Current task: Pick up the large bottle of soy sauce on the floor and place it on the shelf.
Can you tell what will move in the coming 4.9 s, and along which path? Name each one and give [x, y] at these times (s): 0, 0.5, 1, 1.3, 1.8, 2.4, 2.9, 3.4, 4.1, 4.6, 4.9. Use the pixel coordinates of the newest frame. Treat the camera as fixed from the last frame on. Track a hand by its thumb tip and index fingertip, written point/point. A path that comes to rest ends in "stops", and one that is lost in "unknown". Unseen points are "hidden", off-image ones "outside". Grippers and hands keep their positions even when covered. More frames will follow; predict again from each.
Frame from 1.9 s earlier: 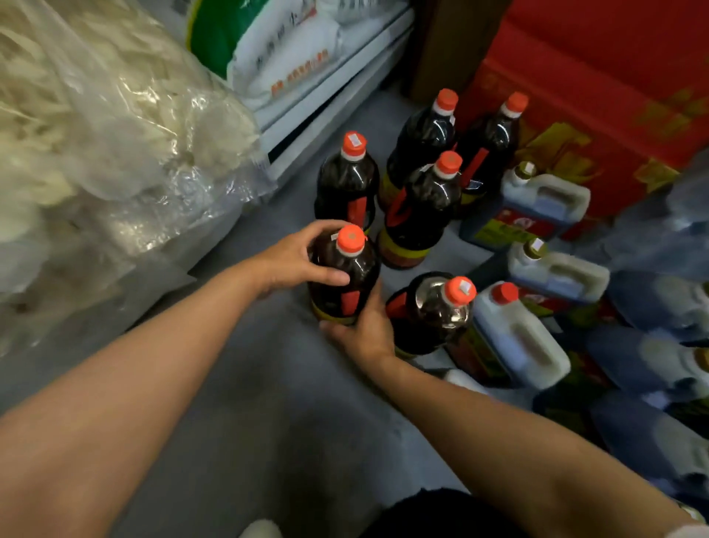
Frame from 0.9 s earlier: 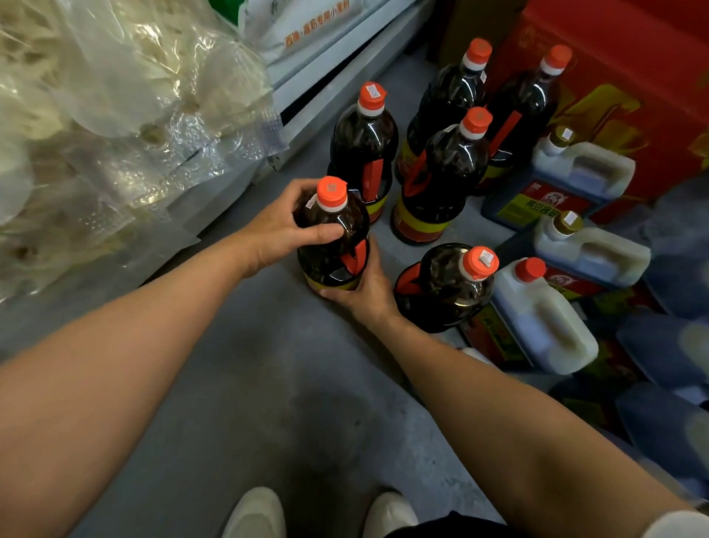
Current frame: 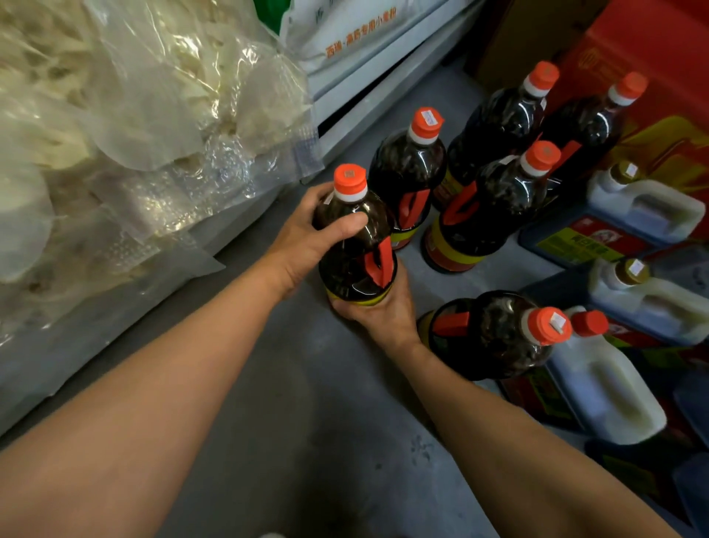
large soy sauce bottle with red cap: [356, 242] [357, 336] hidden hidden hidden hidden hidden hidden hidden hidden hidden
left hand: [366, 221]/[350, 189] [392, 259]/[339, 233] unknown
right hand: [332, 303]/[381, 251] [335, 446]/[371, 353] unknown

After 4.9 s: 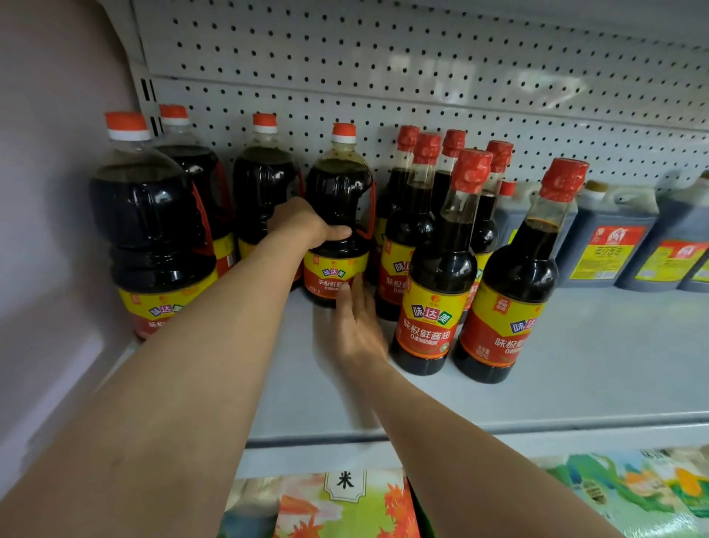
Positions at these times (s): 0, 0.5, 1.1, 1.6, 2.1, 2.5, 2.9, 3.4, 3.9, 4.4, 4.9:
left hand: [352, 229]/[310, 218] [348, 222]/[311, 213] [302, 316]/[284, 298] [502, 498]/[458, 431] outside outside outside outside outside outside outside
right hand: [344, 284]/[359, 267] [337, 276]/[355, 260] [329, 322]/[349, 301] [539, 531]/[561, 460] outside unknown

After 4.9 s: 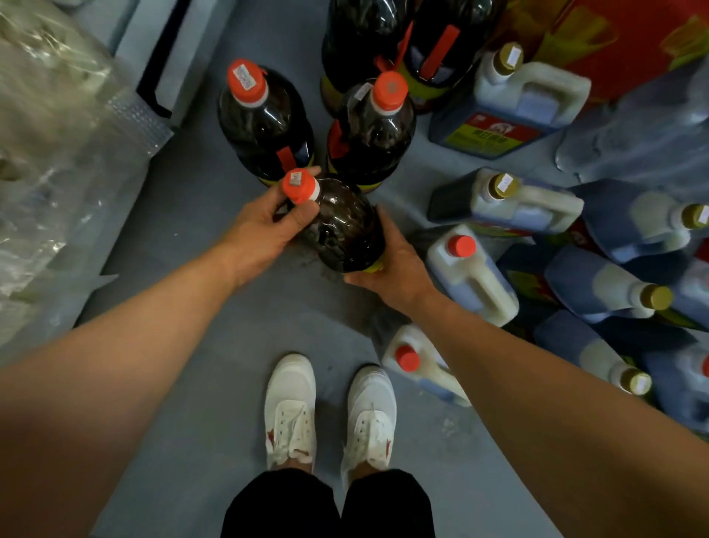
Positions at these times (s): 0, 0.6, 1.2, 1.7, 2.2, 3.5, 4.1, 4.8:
large soy sauce bottle with red cap: [341, 222] [343, 244] [291, 292] [87, 461] hidden hidden hidden hidden
left hand: [322, 206]/[322, 171] [336, 210]/[333, 185] [263, 182]/[262, 179] unknown
right hand: [346, 279]/[380, 211] [343, 287]/[367, 229] [277, 371]/[310, 290] outside unknown

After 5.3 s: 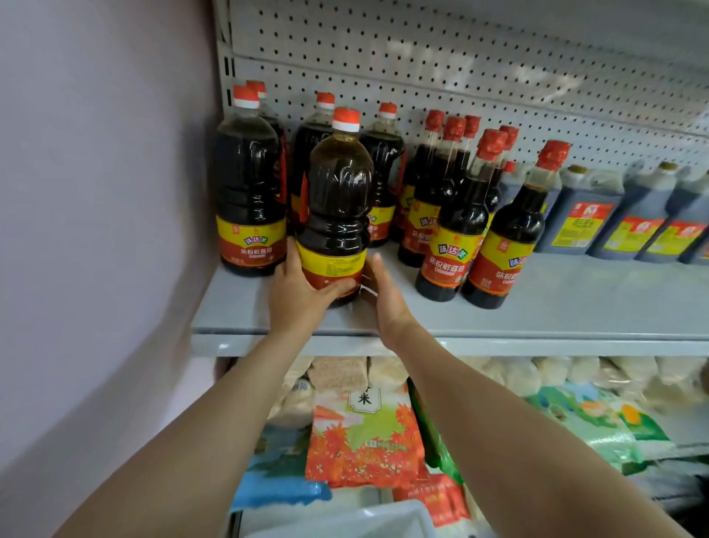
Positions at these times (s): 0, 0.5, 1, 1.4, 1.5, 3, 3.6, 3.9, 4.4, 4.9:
large soy sauce bottle with red cap: [336, 211] [336, 206] [328, 204] [332, 201] [333, 202] [326, 193] [323, 192] [323, 192] [312, 201] [312, 201]
left hand: [353, 281]/[292, 235] [335, 268]/[303, 243] [334, 266]/[301, 244] [335, 262]/[296, 241] [321, 255]/[294, 248] [318, 252]/[299, 237] [317, 255]/[311, 257] [318, 257]/[308, 250] [371, 308]/[351, 283] outside/[626, 465]
right hand: [370, 257]/[350, 259] [375, 256]/[361, 257] [365, 240]/[354, 246] [383, 255]/[363, 267] [378, 252]/[364, 252] [348, 258]/[349, 243] [351, 274]/[341, 251] [349, 275]/[342, 251] [431, 359]/[436, 318] outside

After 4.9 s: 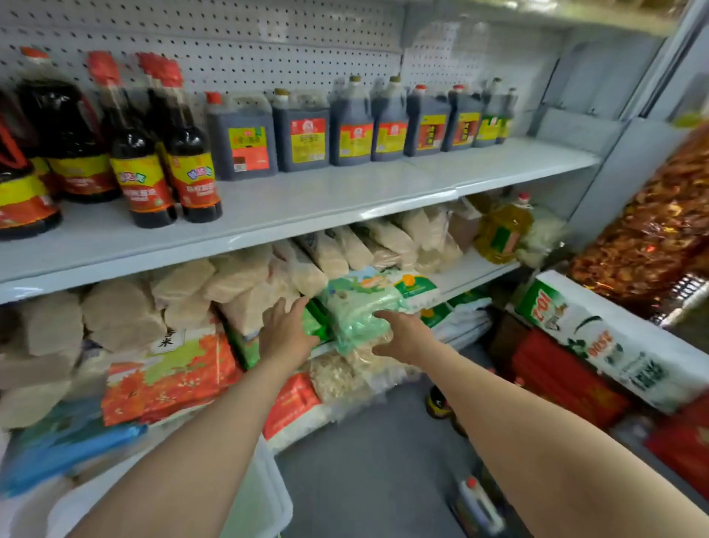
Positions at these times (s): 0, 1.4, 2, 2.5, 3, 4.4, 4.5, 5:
large soy sauce bottle with red cap: hidden [452, 383] [452, 383] [452, 384] [452, 391] [463, 354] [472, 350] [500, 308]
left hand: [317, 338]/[303, 297] [469, 347]/[464, 332] [448, 382]/[444, 369] [454, 388]/[458, 376] [458, 387]/[459, 381] [473, 333]/[467, 331] [481, 328]/[476, 326] [513, 272]/[501, 260]
right hand: [371, 349]/[376, 311] [502, 362]/[511, 355] [459, 410]/[466, 409] [441, 407]/[457, 403] [436, 403]/[455, 403] [455, 361]/[469, 363] [462, 357]/[478, 362] [486, 319]/[505, 318]

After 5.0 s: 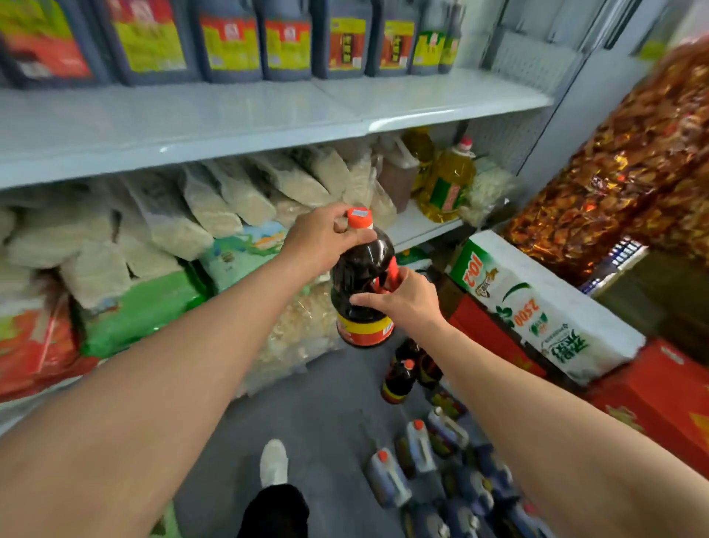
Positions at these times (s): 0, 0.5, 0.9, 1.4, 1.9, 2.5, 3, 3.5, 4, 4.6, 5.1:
large soy sauce bottle with red cap: [363, 282] [109, 208] outside outside outside outside outside outside outside outside outside
left hand: [377, 232]/[368, 215] [98, 66]/[91, 55] outside outside outside outside outside outside outside outside outside
right hand: [349, 295]/[382, 292] [128, 227]/[181, 203] outside outside outside outside outside outside outside outside outside

